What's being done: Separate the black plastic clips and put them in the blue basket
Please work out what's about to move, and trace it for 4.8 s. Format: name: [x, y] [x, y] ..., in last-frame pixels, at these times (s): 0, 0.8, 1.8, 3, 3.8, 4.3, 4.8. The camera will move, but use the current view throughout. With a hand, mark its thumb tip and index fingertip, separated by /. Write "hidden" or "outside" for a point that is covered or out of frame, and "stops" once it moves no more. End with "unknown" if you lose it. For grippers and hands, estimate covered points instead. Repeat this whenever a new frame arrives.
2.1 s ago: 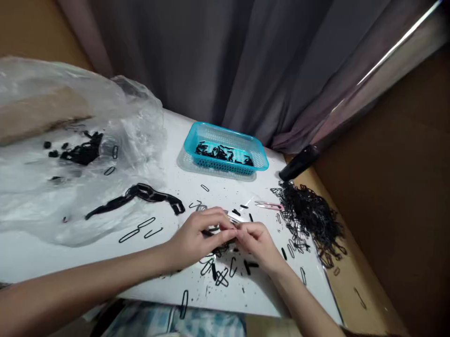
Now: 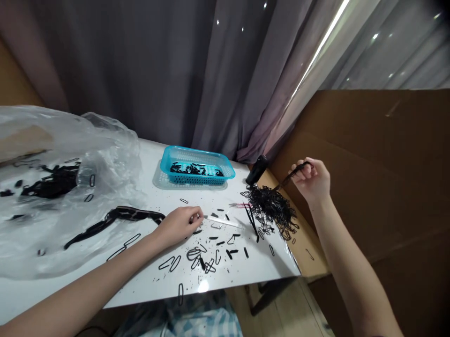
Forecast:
stringy black plastic scrap strip: [271, 192] [256, 177] hidden hidden hidden hidden hidden
long strip of black plastic clips: [116, 215] [116, 215] [116, 215] [116, 215] [150, 218] [179, 183] [213, 156]
left hand: [203, 218]/[202, 223] [203, 220]/[201, 226] [203, 222]/[202, 227] [190, 190]/[189, 194] [168, 211]/[165, 210] [209, 164]/[202, 165] [208, 149]/[199, 162]
right hand: [311, 157]/[315, 177] [272, 144]/[269, 144] unknown

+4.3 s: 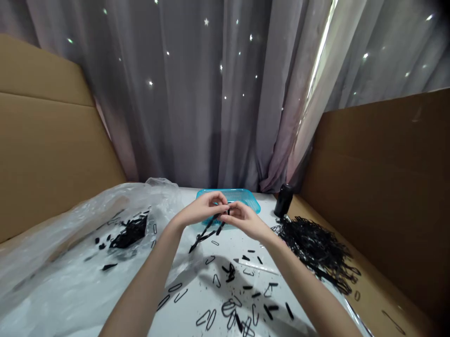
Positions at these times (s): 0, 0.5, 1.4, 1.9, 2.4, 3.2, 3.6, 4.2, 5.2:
long strip of black plastic clips: [210, 227] [234, 200] [234, 213] [243, 211] [250, 227] [239, 229] [226, 227] [232, 209] [233, 216]
left hand: [231, 208]/[226, 209] [228, 196]/[223, 207] [237, 190]/[234, 200] [227, 189]/[227, 201] [241, 200]/[238, 211] [245, 205]/[244, 215] [243, 204]/[242, 218] [242, 205]/[243, 217] [244, 208]/[245, 217]
right hand: [222, 215]/[223, 211] [262, 183]/[259, 193] [244, 193]/[242, 212] [255, 196]/[259, 214] [248, 216]/[243, 199] [258, 198]/[256, 198] [251, 205]/[245, 202] [247, 207]/[240, 202] [249, 207]/[243, 206]

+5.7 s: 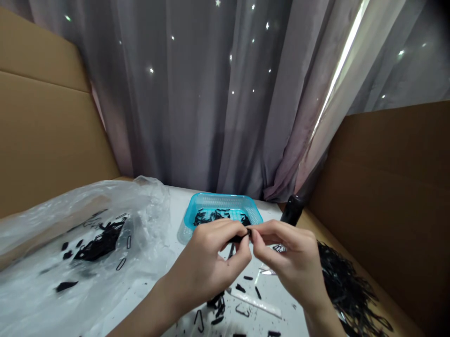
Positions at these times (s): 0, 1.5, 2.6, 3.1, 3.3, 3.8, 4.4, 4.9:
long strip of black plastic clips: [229, 257] [218, 242] [215, 266] [218, 269] [217, 272] [215, 281] [219, 281] [218, 276]
left hand: [244, 237]/[248, 252] [234, 214]/[236, 220] [241, 230]/[244, 243] [243, 231]/[246, 246] [243, 233]/[244, 249] [241, 233]/[241, 249] [242, 236]/[240, 253] [245, 235]/[246, 249]
right hand: [251, 236]/[247, 240] [232, 249]/[235, 256] [247, 233]/[241, 222] [248, 231]/[241, 229] [248, 235]/[243, 230] [245, 233]/[239, 235] [246, 238]/[242, 239] [253, 233]/[244, 231]

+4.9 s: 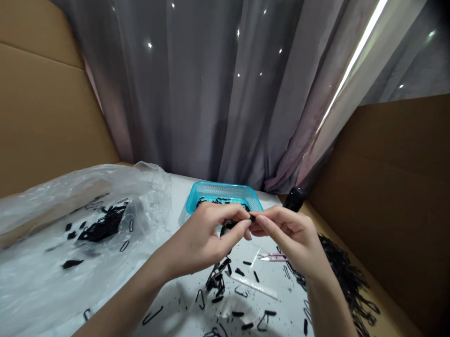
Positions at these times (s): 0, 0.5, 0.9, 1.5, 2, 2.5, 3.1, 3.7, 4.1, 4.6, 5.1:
long strip of black plastic clips: [221, 262] [225, 266] [218, 268] [225, 252] [228, 248] [219, 238] [224, 237] [232, 240] [227, 245] [217, 250] [216, 257]
small black plastic clip: hidden hidden hidden [249, 215] [259, 207] [248, 237] hidden hidden hidden hidden hidden
left hand: [250, 223]/[251, 237] [248, 226]/[251, 238] [243, 221]/[243, 236] [243, 217]/[243, 233] [238, 215]/[234, 227] [231, 205]/[242, 196] [241, 222]/[250, 209] [245, 220]/[247, 227] [244, 219]/[246, 227] [244, 218]/[246, 230] [242, 224]/[245, 236]
right hand: [259, 222]/[249, 220] [254, 229]/[249, 226] [248, 223]/[245, 224] [253, 215]/[248, 219] [266, 205]/[260, 209] [250, 235]/[249, 241] [244, 210]/[243, 218] [246, 207]/[249, 213] [247, 207]/[251, 210] [246, 219]/[240, 218] [248, 223]/[242, 219]

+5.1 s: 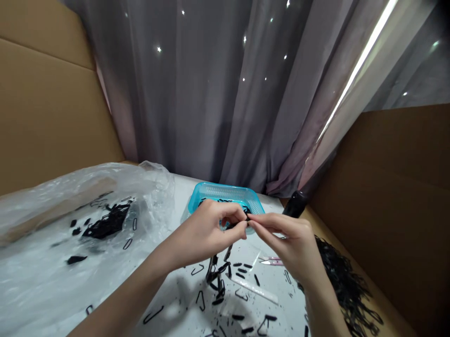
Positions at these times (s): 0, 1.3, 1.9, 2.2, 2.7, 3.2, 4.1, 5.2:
long strip of black plastic clips: [220, 257] [221, 266] [229, 258] [226, 236] [225, 236] [231, 249] [226, 251] [223, 264]
small black plastic clip: hidden hidden [271, 213] [255, 233] [260, 251] [266, 272] stops
left hand: [246, 225]/[248, 238] [247, 230]/[247, 243] [242, 222]/[236, 230] [242, 217]/[249, 202] [244, 215]/[248, 209] [249, 223]/[247, 231] [247, 218]/[253, 227] [243, 222]/[243, 234]
right hand: [251, 225]/[245, 221] [252, 227]/[248, 228] [276, 210]/[273, 214] [259, 232]/[257, 239] [251, 217]/[249, 209] [255, 211]/[260, 208] [253, 220]/[244, 216] [247, 223]/[242, 225]

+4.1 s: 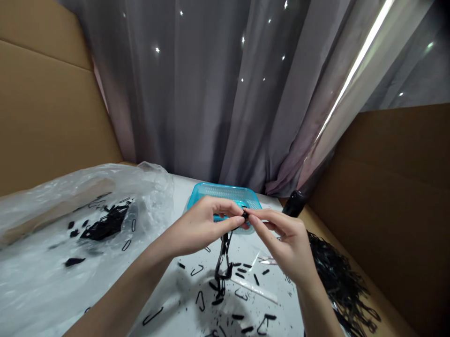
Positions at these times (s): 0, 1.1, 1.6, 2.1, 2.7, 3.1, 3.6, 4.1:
long strip of black plastic clips: [226, 251] [223, 264] [228, 255] [226, 262] [229, 252] [225, 264] [230, 255] [223, 268]
left hand: [246, 217]/[253, 226] [242, 221]/[242, 234] [246, 219]/[249, 231] [246, 223]/[241, 235] [249, 213]/[249, 225] [246, 221]/[244, 233] [252, 213]/[251, 225] [248, 221]/[246, 234]
right hand: [252, 220]/[243, 215] [246, 222]/[242, 225] [251, 220]/[244, 223] [249, 226]/[245, 230] [255, 216]/[248, 215] [251, 224]/[247, 226] [256, 213]/[251, 216] [253, 226]/[247, 224]

